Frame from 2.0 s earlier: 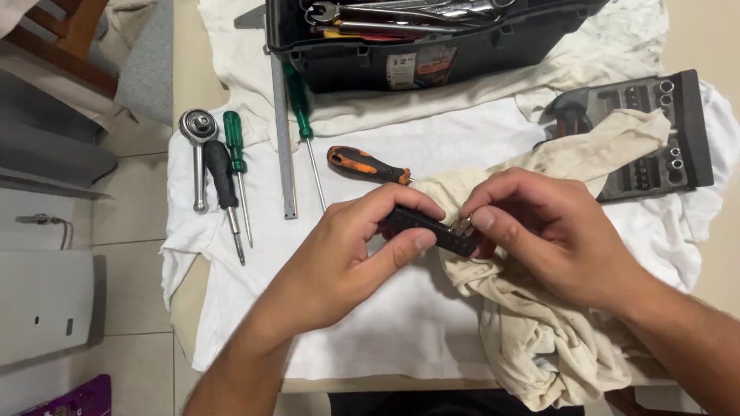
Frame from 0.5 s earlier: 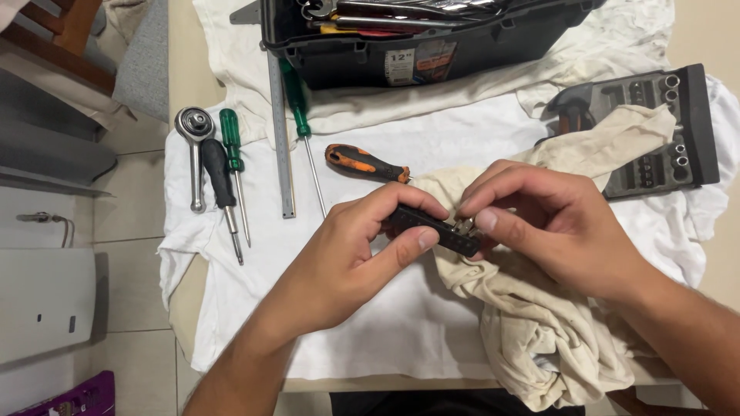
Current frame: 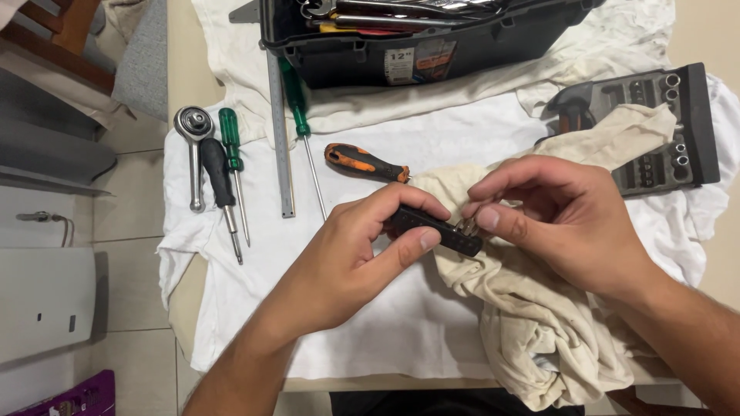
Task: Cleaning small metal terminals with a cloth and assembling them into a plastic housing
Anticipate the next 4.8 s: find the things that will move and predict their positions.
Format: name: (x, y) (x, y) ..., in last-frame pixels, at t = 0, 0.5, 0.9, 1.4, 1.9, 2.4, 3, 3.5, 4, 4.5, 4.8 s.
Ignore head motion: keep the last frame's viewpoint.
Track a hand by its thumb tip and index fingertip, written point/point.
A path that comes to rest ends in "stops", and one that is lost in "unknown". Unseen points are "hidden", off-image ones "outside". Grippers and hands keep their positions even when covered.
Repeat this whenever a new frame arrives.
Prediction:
black plastic bit holder: (436, 229) (439, 226) (444, 220) (448, 224) (446, 211) (453, 220) (456, 225) (459, 225) (455, 221) (463, 233) (461, 243)
left hand: (432, 234)/(445, 218) (438, 230)/(446, 215) (444, 221)/(448, 207) (450, 225)/(455, 211) (440, 216)/(444, 198) (444, 226)/(453, 206) (447, 228)/(456, 210) (451, 230)/(457, 210) (448, 227)/(454, 207) (462, 241)/(460, 236) (462, 248)/(453, 252)
right hand: (481, 222)/(477, 195) (480, 217)/(484, 196) (486, 212)/(490, 190) (481, 212)/(479, 190) (477, 242)/(468, 173) (465, 242)/(491, 179) (469, 248)/(493, 185) (473, 249)/(491, 184) (468, 247)/(477, 178) (462, 258)/(479, 202) (470, 271)/(494, 216)

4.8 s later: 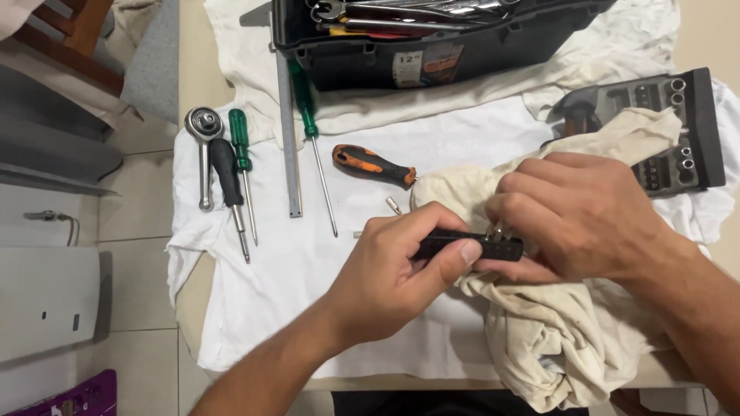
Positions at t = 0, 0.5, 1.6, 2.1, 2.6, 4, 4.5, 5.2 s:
black plastic bit holder: (468, 244) (471, 245) (467, 241) (469, 244) (442, 221) (352, 246) stops
cream cleaning cloth: (550, 310) (550, 310) (550, 310) (550, 310) (550, 310) (596, 246) (550, 265) (538, 280)
dark metal screwdriver bit: hidden hidden hidden hidden hidden hidden (428, 191) (469, 214)
left hand: (470, 248)/(460, 253) (471, 250)/(460, 256) (468, 246)/(458, 251) (469, 248)/(455, 255) (449, 231)/(449, 223) (424, 202)/(441, 183) (426, 193)/(418, 188) (462, 229)/(453, 207)
right hand: (477, 272)/(500, 218) (477, 271)/(510, 230) (484, 264)/(498, 222) (487, 268)/(489, 224) (485, 282)/(464, 181) (643, 124)/(635, 117) (573, 161)/(543, 156) (538, 197)/(533, 182)

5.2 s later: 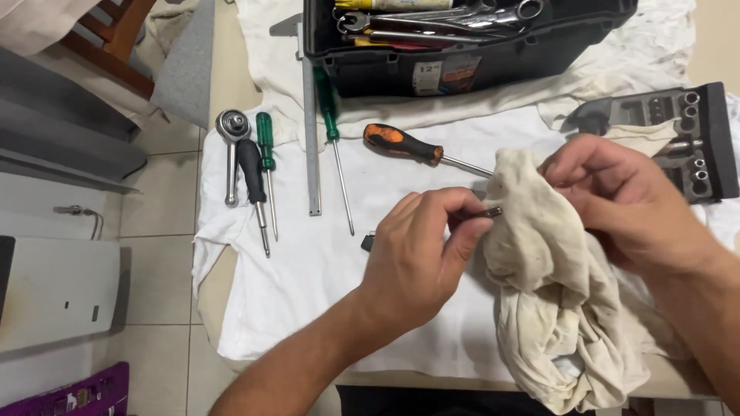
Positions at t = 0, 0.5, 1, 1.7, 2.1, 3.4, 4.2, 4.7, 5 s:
dark metal screwdriver bit: (489, 213) (493, 210) (500, 210) (508, 208) (501, 204) (503, 214) stops
left hand: (483, 226)/(473, 206) (499, 220)/(485, 203) (505, 221)/(486, 224) (513, 220)/(488, 227) (501, 219)/(481, 228) (510, 227)/(484, 243) (509, 228)/(482, 238) (511, 231)/(483, 248) (510, 228)/(481, 249)
right hand: (556, 200)/(551, 186) (518, 207)/(510, 201) (519, 202)/(519, 195) (530, 186)/(546, 185) (518, 200)/(530, 189) (515, 209)/(523, 203) (508, 208)/(515, 201) (515, 211)/(528, 207) (517, 214)/(527, 208)

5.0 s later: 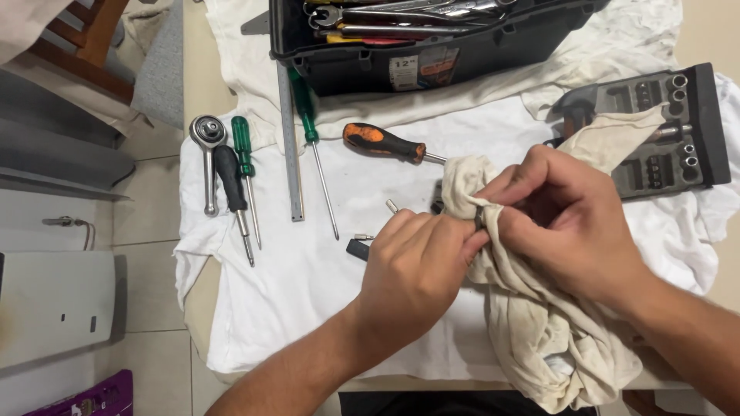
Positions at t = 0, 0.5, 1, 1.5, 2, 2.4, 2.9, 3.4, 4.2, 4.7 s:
left hand: (487, 232)/(460, 254) (482, 229)/(462, 241) (480, 230)/(460, 240) (485, 232)/(460, 247) (479, 231)/(459, 244) (481, 233)/(462, 246) (467, 228)/(456, 241) (480, 232)/(463, 245) (457, 221)/(459, 238) (476, 230)/(463, 243)
right hand: (497, 214)/(507, 208) (500, 173)/(516, 168) (487, 207)/(493, 195) (492, 212)/(499, 205) (492, 212)/(497, 201) (508, 172)/(521, 166) (488, 210)/(494, 195) (498, 206)/(508, 201) (484, 208)/(487, 184) (493, 206)/(495, 201)

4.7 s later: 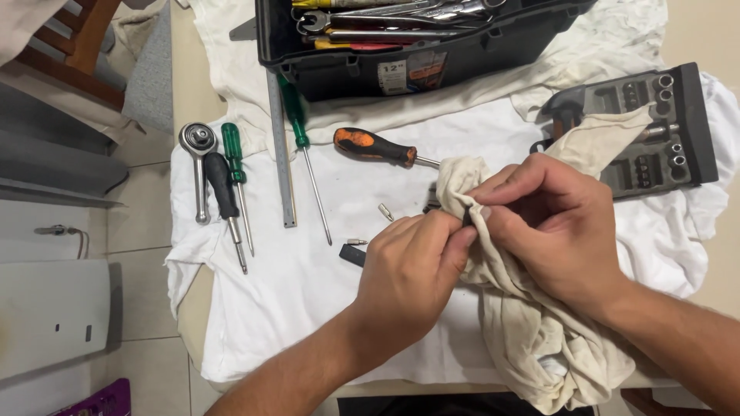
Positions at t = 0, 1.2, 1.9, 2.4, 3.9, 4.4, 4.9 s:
left hand: (466, 234)/(454, 247) (465, 229)/(454, 240) (454, 230)/(450, 239) (454, 228)/(449, 237) (464, 231)/(444, 246) (451, 228)/(445, 242) (452, 223)/(465, 222)
right hand: (483, 209)/(485, 204) (499, 167)/(510, 160) (472, 214)/(464, 192) (475, 203)/(461, 193) (481, 208)/(472, 198) (497, 169)/(503, 155) (467, 206)/(463, 191)

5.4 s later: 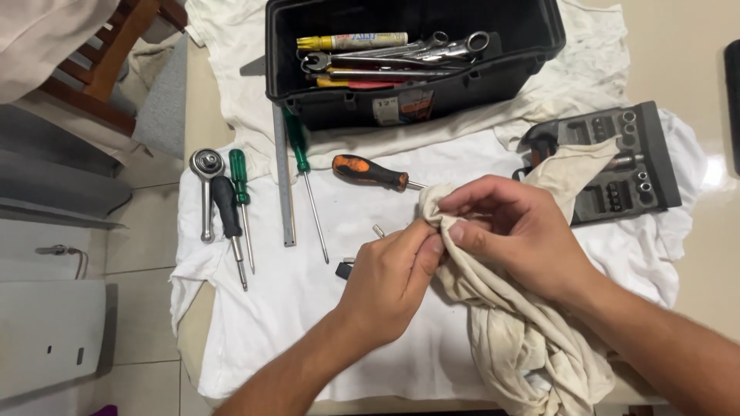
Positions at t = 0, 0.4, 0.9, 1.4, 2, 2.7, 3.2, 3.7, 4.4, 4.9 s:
cream cleaning cloth: (518, 310) (520, 312) (517, 311) (518, 309) (514, 318) (531, 318) (526, 311) (526, 306) (517, 297) (523, 317)
steel screwdriver bit: hidden hidden hidden (429, 248) (429, 248) (429, 248) (434, 251) (394, 212) hidden hidden
left hand: (435, 241)/(439, 250) (441, 240)/(438, 252) (436, 237)/(427, 240) (373, 213)/(372, 221) (402, 257)/(396, 250) (352, 262)/(350, 264) (431, 266)/(433, 245) (406, 221)/(396, 211) (441, 248)/(434, 213) (437, 245)/(444, 221)
right hand: (451, 230)/(445, 206) (450, 223)/(449, 206) (450, 229)/(455, 213) (470, 229)/(458, 217) (442, 249)/(430, 233) (472, 282)/(468, 265) (466, 262)/(472, 237) (501, 263)/(495, 250) (500, 197)/(485, 194) (470, 243)/(471, 210)

